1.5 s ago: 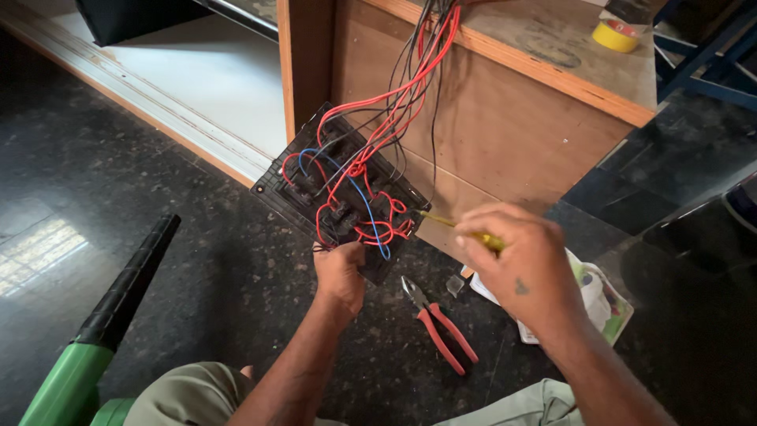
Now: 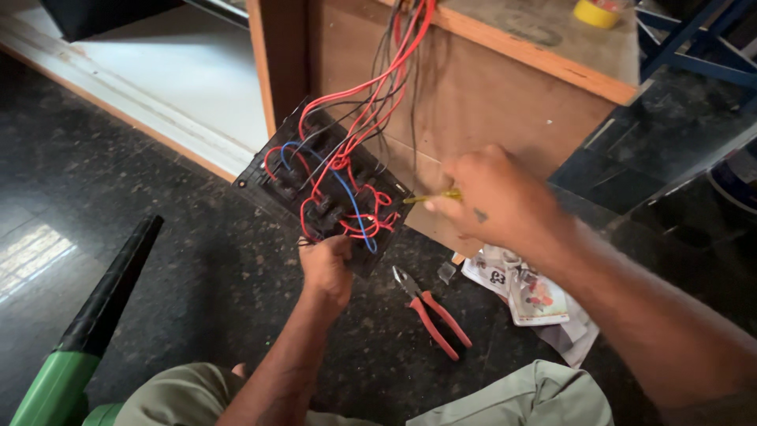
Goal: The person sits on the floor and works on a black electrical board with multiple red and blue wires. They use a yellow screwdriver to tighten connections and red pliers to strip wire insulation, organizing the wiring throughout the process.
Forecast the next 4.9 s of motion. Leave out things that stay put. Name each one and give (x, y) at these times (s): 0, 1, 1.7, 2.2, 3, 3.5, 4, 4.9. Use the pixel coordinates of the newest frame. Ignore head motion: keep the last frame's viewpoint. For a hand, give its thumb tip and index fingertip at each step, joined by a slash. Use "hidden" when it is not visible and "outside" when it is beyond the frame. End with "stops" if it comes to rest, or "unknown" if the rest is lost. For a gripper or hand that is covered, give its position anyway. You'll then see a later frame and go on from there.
yellow screwdriver: (447, 195) (446, 198) (444, 196) (440, 200) (430, 205) (429, 212) stops
left hand: (349, 241)/(336, 224) (350, 242)/(337, 227) (348, 243)/(336, 223) (345, 240)/(333, 220) (344, 240)/(331, 222) (337, 236)/(324, 224) (334, 237)/(322, 221) (335, 243)/(324, 209)
right hand: (430, 207)/(450, 191) (429, 211)/(446, 184) (432, 207)/(465, 199) (431, 206)/(431, 173) (434, 214)/(445, 203) (427, 222)/(455, 220) (433, 227)/(456, 236) (447, 230)/(448, 226)

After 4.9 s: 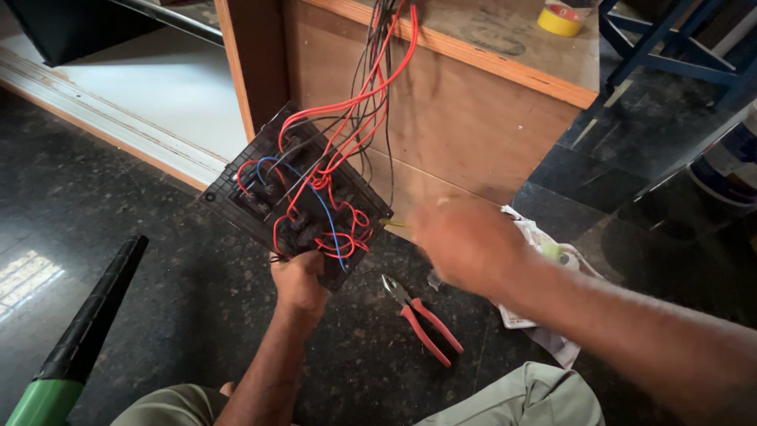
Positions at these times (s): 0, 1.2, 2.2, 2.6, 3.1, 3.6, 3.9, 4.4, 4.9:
black electrical board with red and blue wiring: (296, 196) (307, 198) (311, 204) (313, 204) (311, 203) stops
yellow screwdriver: (406, 225) (410, 230) (401, 192) (393, 193) (367, 194) (383, 190) (381, 194) (382, 198) (389, 202)
left hand: (322, 258)/(309, 225) (328, 257)/(317, 241) (333, 257)/(322, 243) (334, 257)/(322, 241) (335, 257)/(326, 243) (336, 260)/(329, 243) (337, 261)/(331, 241) (335, 259)/(327, 240) (334, 259)/(324, 231)
right hand: (429, 240)/(431, 236) (415, 233)/(438, 236) (389, 208)/(401, 192) (383, 206)/(393, 194) (381, 214)/(376, 198) (381, 199)/(393, 192) (387, 200)/(408, 199) (397, 208)/(410, 215) (421, 213)/(422, 204)

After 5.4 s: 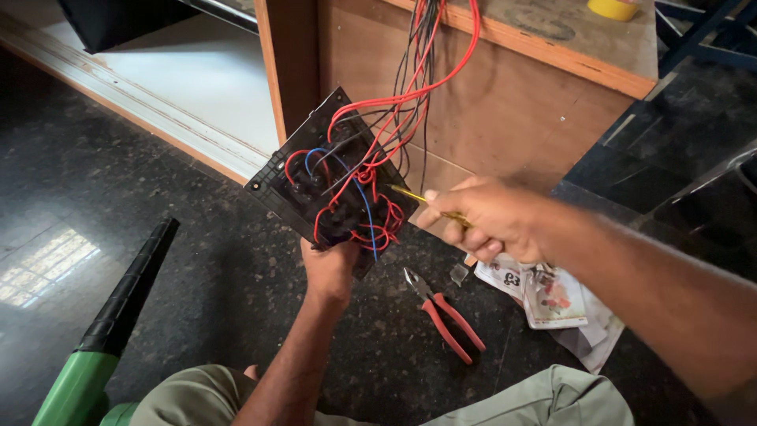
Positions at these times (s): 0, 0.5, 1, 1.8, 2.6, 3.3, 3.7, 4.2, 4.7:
black electrical board with red and blue wiring: (332, 183) (334, 184) (331, 187) (329, 191) (330, 190) (329, 190) (330, 191) (331, 191) (346, 196)
yellow screwdriver: (435, 207) (426, 202) (424, 197) (428, 196) (426, 199) (425, 194) (426, 196) (424, 189) (442, 174)
left hand: (356, 246)/(347, 215) (358, 241)/(352, 216) (354, 247)/(348, 226) (354, 251)/(347, 237) (355, 249)/(350, 232) (354, 250)/(348, 234) (357, 251)/(351, 232) (354, 247)/(345, 236) (361, 256)/(347, 256)
right hand: (430, 197)/(443, 229) (429, 211)/(446, 221) (441, 187)/(459, 189) (417, 202)/(427, 188) (425, 211)/(430, 205) (413, 204)/(413, 192) (403, 200)/(419, 175) (437, 186)/(432, 181) (415, 180)/(416, 188)

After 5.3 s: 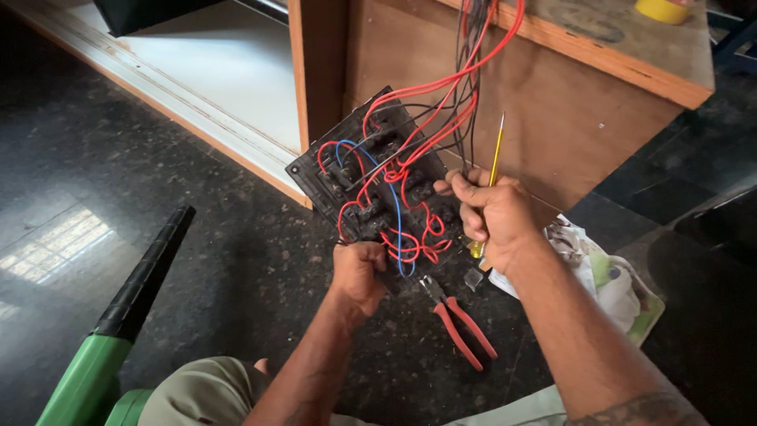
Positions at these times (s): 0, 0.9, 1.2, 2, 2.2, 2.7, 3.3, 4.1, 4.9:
black electrical board with red and blue wiring: (378, 189) (394, 190) (408, 183) stops
yellow screwdriver: (491, 186) (496, 229) (504, 234) (492, 237) (492, 237) (496, 227) (486, 243) (496, 263) (501, 275)
bunch of black wires: (461, 133) (469, 153) (472, 151) (465, 155) (465, 155) (462, 157) (459, 157) (479, 158) (463, 166)
left hand: (381, 256)/(368, 261) (387, 238)/(371, 219) (368, 210)/(332, 195) (436, 233)/(436, 220) (435, 230)/(434, 220) (437, 232)/(432, 238) (436, 221)/(439, 215) (394, 189)/(422, 210) (443, 241)/(452, 240)
right hand: (459, 178)/(454, 184) (475, 213)/(458, 223) (476, 214)/(457, 227) (460, 214)/(449, 223) (460, 214)/(445, 222) (467, 209)/(459, 213) (449, 230)/(448, 242) (499, 230)/(500, 229) (459, 253)/(454, 246)

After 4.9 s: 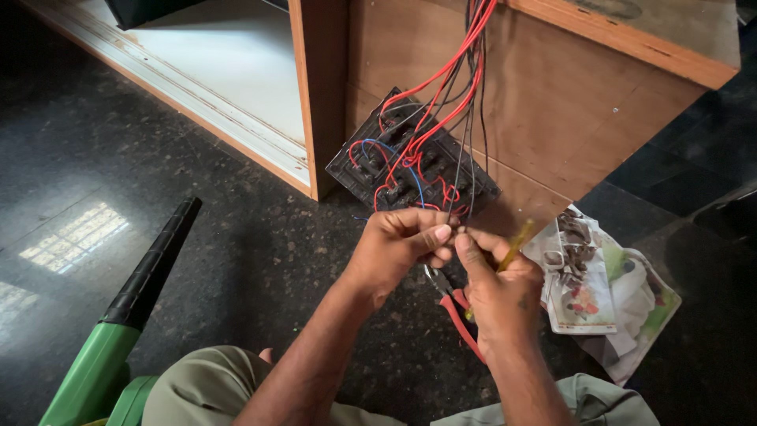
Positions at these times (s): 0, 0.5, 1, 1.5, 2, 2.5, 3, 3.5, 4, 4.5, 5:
yellow screwdriver: (506, 262) (499, 254) (482, 241) (467, 236) (490, 249) (489, 253) (494, 251) (478, 267) (472, 269) (478, 259) (481, 264)
bunch of black wires: (466, 148) (471, 146) (469, 151) (459, 142) (456, 142) (448, 142) (451, 141) (448, 139) (446, 142) (452, 142) (442, 142)
left hand: (446, 226)/(456, 225) (453, 233)/(457, 236) (444, 268)/(449, 267) (479, 209)/(474, 197) (454, 187)/(449, 203) (452, 182)/(433, 208) (453, 191)/(445, 198) (457, 190)/(437, 204) (450, 188)/(443, 195) (453, 198)/(444, 202) (445, 195)/(437, 200)
right hand: (463, 239)/(458, 232) (463, 227)/(455, 226) (455, 229)/(454, 235) (439, 238)/(450, 248) (454, 233)/(451, 234) (447, 231)/(452, 221) (449, 228)/(454, 220) (449, 232)/(461, 223) (450, 221)/(463, 209) (457, 225)/(448, 221) (446, 228)/(468, 207)

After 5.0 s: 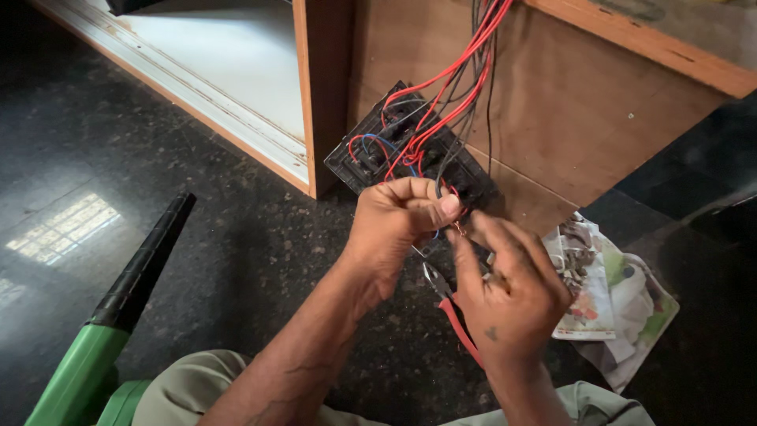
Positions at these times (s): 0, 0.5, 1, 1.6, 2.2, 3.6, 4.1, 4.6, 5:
yellow screwdriver: (496, 275) (484, 288) (485, 287) (496, 278) (482, 271) (496, 287) (492, 284) (473, 291) (486, 280)
left hand: (458, 199)/(449, 204) (468, 212)/(458, 216) (461, 199)/(452, 201) (459, 200)/(451, 200) (449, 201)/(443, 206) (454, 204)/(449, 207) (452, 205)/(446, 209) (452, 202)/(446, 208) (457, 208)/(450, 212)
right hand: (458, 234)/(483, 213) (486, 228)/(472, 242) (464, 229)/(478, 222) (463, 240)/(480, 222) (465, 221)/(453, 224) (458, 242)/(473, 226) (468, 242)/(460, 240) (465, 238)/(474, 232) (462, 240)/(469, 239)

